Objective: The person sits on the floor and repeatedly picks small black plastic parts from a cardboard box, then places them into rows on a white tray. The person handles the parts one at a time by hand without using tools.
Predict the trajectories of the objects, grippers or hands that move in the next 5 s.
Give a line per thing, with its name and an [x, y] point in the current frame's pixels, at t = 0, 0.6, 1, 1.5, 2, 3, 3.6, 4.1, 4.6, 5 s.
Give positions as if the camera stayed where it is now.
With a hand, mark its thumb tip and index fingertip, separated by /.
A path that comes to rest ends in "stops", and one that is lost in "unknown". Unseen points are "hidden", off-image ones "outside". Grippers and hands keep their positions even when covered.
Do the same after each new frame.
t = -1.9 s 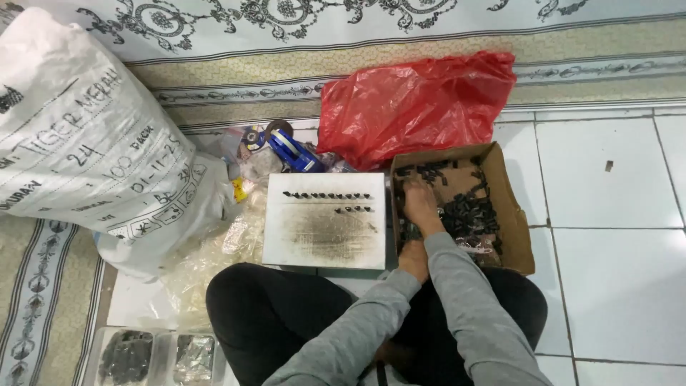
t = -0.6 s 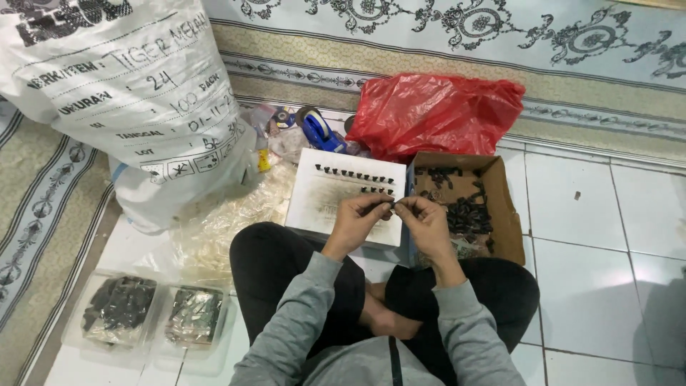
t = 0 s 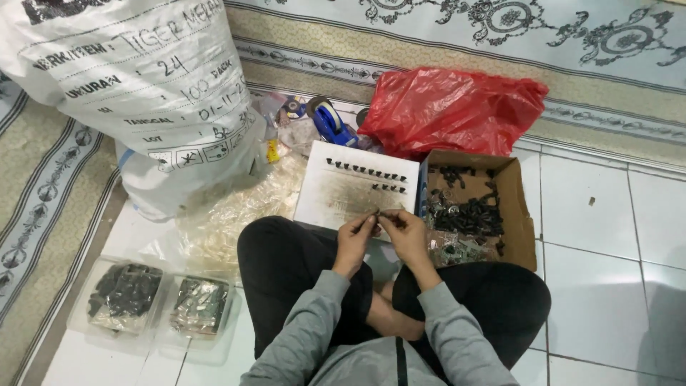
small black plastic clip: [377, 214] [367, 185] stops
small black plastic clip: hidden hidden hidden hidden hidden [458, 213] [410, 195] [351, 194] [350, 197] [360, 186]
left hand: [373, 218]/[376, 211] [365, 196]/[362, 181] [366, 200]/[362, 184] [449, 219]/[454, 214] [451, 222]/[450, 217] [456, 211]/[451, 208] [375, 204]/[375, 202] [346, 198]/[347, 192] [349, 199]/[351, 194] [341, 191]/[344, 182]
right hand: [379, 217]/[382, 215] [370, 188]/[369, 185] [374, 192]/[373, 181] [471, 225]/[474, 218] [458, 222]/[454, 221] [459, 215]/[460, 218] [411, 197]/[408, 199] [356, 193]/[355, 192] [353, 197]/[352, 196] [369, 184]/[370, 178]

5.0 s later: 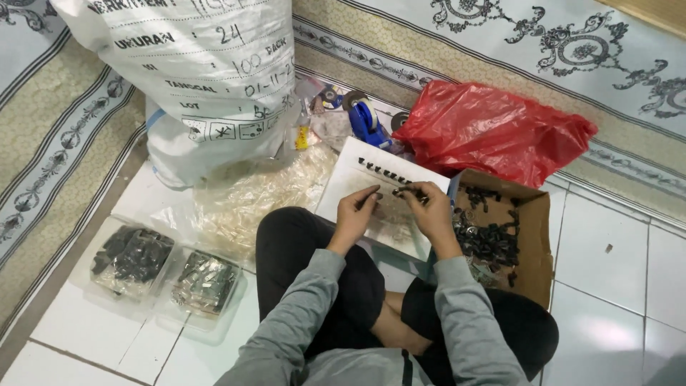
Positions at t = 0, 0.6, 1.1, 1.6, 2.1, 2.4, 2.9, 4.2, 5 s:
small black plastic clip: [397, 193] [385, 188] [401, 190] [417, 191] [406, 192] [400, 190] [393, 185] [388, 187] [392, 191]
left hand: [376, 195]/[380, 186] [384, 203]/[382, 187] [398, 205]/[398, 187] [478, 217]/[480, 209] [396, 190]/[404, 185] [392, 187]/[398, 187] [390, 181]/[393, 179] [383, 199]/[382, 184] [459, 226]/[457, 232]
right hand: [405, 192]/[407, 186] [393, 194]/[393, 189] [425, 199]/[430, 191] [491, 252]/[493, 250] [442, 212]/[445, 205] [440, 212]/[442, 208] [396, 186]/[395, 186] [405, 189]/[407, 180] [474, 246]/[472, 235]

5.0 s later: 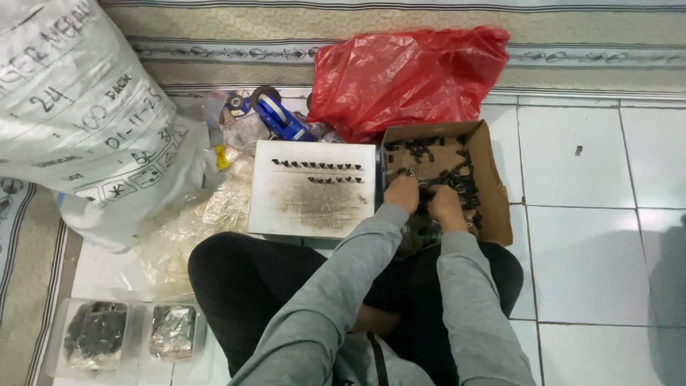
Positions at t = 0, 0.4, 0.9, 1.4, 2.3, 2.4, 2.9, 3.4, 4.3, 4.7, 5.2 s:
small black plastic clip: hidden hidden hidden hidden hidden hidden hidden [380, 215] [310, 246] [324, 241] [311, 212]
left hand: [408, 188]/[409, 195] [412, 188]/[411, 194] [410, 185]/[409, 186] [446, 181]/[446, 178] [431, 187]/[430, 193] [431, 187]/[430, 194] [423, 187]/[425, 196] [324, 234]/[325, 220] [293, 263]/[292, 253] [314, 254]/[314, 246] [296, 220]/[296, 212]
right hand: [431, 202]/[428, 192] [433, 196]/[430, 188] [426, 190]/[418, 193] [462, 184]/[463, 178] [437, 191]/[438, 188] [436, 194]/[437, 190] [442, 196]/[443, 198] [379, 222]/[372, 227] [301, 261]/[298, 263] [318, 253]/[315, 257] [300, 218]/[302, 218]

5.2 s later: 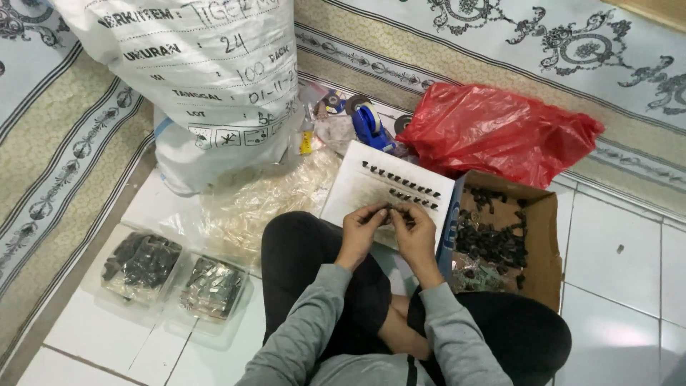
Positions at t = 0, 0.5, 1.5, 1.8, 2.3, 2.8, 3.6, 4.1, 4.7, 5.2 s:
small black plastic clip: [389, 209] [383, 186] stops
small black plastic clip: hidden hidden hidden hidden hidden hidden hidden [482, 244] [453, 223] [411, 221]
left hand: [386, 210]/[386, 203] [379, 206]/[374, 187] [384, 209]/[378, 187] [385, 207]/[379, 188] [480, 237]/[484, 227] [503, 239]/[499, 241] [485, 227]/[481, 232] [494, 229]/[488, 229] [441, 222]/[444, 213] [410, 227]/[412, 215]
right hand: [394, 209]/[393, 209] [384, 188]/[386, 185] [384, 191]/[389, 185] [402, 191]/[405, 185] [517, 260]/[516, 265] [502, 251]/[496, 251] [495, 240]/[490, 234] [503, 242]/[498, 244] [476, 225]/[469, 229] [423, 226]/[417, 229]

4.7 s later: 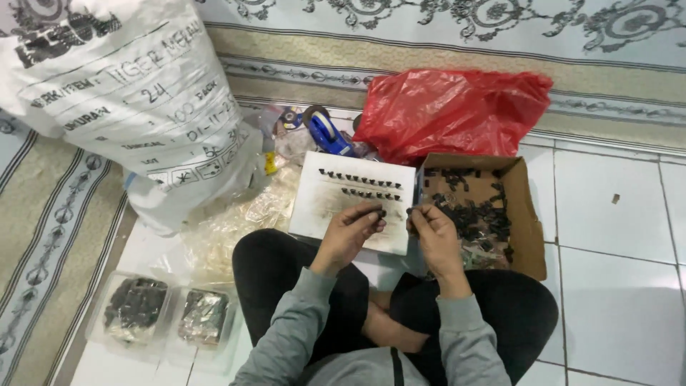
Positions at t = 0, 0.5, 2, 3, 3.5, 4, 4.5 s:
small black plastic clip: [411, 211] [359, 219] [343, 189] [332, 189] stops
left hand: [378, 215]/[381, 205] [337, 227]/[339, 215] [322, 205]/[321, 187] [322, 198]/[322, 184] [446, 223]/[451, 220] [452, 215]/[450, 216] [456, 216]/[454, 212]
right hand: [416, 210]/[410, 215] [353, 223]/[350, 227] [338, 189]/[338, 186] [384, 191]/[387, 185] [469, 234]/[474, 228] [470, 227]/[470, 231] [468, 230]/[466, 231]

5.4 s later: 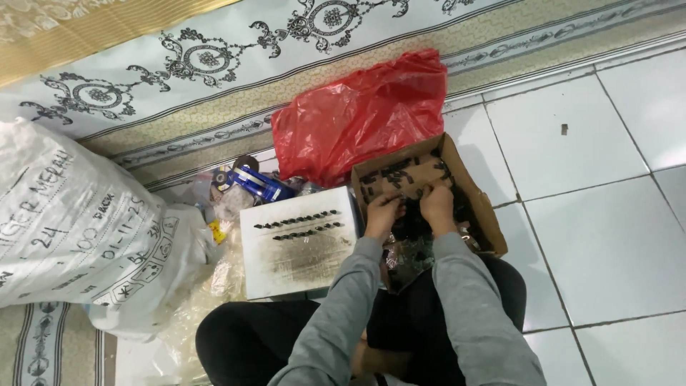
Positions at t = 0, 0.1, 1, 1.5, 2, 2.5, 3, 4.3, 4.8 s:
small black plastic clip: hidden hidden hidden hidden [418, 198] [373, 219] [295, 262] [262, 236] [266, 231]
left hand: [399, 197]/[399, 196] [396, 195]/[397, 193] [387, 234]/[390, 229] [395, 185]/[396, 184] [408, 184]/[407, 179] [348, 236]/[348, 223] [288, 269]/[287, 258] [258, 261]/[251, 248] [275, 247]/[270, 232]
right hand: [427, 184]/[425, 188] [419, 182]/[423, 183] [429, 219]/[432, 213] [418, 210]/[419, 205] [417, 201]/[419, 200] [375, 220]/[372, 223] [304, 259]/[305, 256] [264, 238]/[262, 233] [267, 232]/[266, 230]

